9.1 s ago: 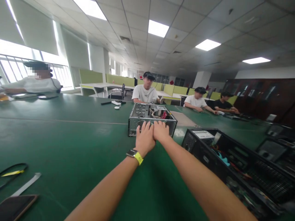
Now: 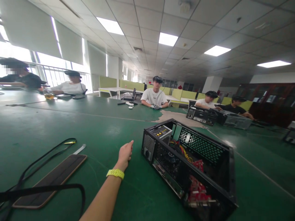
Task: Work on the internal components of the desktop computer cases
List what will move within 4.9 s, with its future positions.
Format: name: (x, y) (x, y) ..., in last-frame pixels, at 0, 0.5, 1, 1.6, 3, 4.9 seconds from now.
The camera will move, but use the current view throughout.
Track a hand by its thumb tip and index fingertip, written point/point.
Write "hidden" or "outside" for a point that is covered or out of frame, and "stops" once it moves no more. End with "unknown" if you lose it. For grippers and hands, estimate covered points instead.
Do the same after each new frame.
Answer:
black computer case with red card: (189, 166) (191, 165) (200, 181) (204, 182) (203, 178) (202, 180)
left hand: (135, 141)/(134, 147) (141, 139)/(143, 139) (171, 139)/(165, 149) (194, 194)/(192, 180) (201, 170)/(187, 166) (190, 183)/(190, 169)

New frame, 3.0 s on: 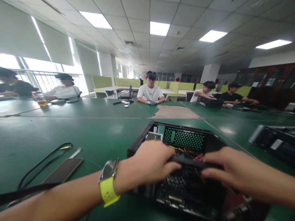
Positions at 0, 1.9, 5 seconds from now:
silver open computer case: (276, 142) (276, 142) (227, 132)
left hand: (180, 164)/(170, 161) (178, 174)/(180, 160) (201, 141)/(199, 131)
right hand: (202, 168)/(205, 167) (210, 137)/(203, 126) (257, 152)/(239, 152)

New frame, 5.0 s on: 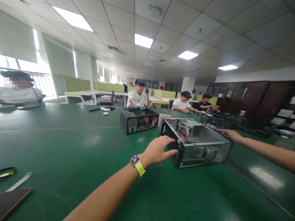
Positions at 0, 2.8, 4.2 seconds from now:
silver open computer case: (196, 142) (150, 182) (150, 182)
green RAM stick: hidden (136, 185) (142, 177)
left hand: (176, 152)/(175, 142) (134, 179)/(138, 162) (138, 149)/(139, 145)
right hand: (215, 159)/(204, 160) (146, 185)/(146, 178) (157, 174)/(156, 171)

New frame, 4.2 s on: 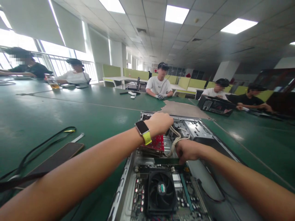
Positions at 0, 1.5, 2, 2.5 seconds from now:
silver open computer case: (173, 169) (177, 158) (163, 109) (163, 109)
black computer case with blue fan: hidden outside outside (249, 159)
left hand: (165, 133)/(166, 129) (163, 132)/(159, 131) (193, 136)/(190, 126) (222, 174)/(213, 161)

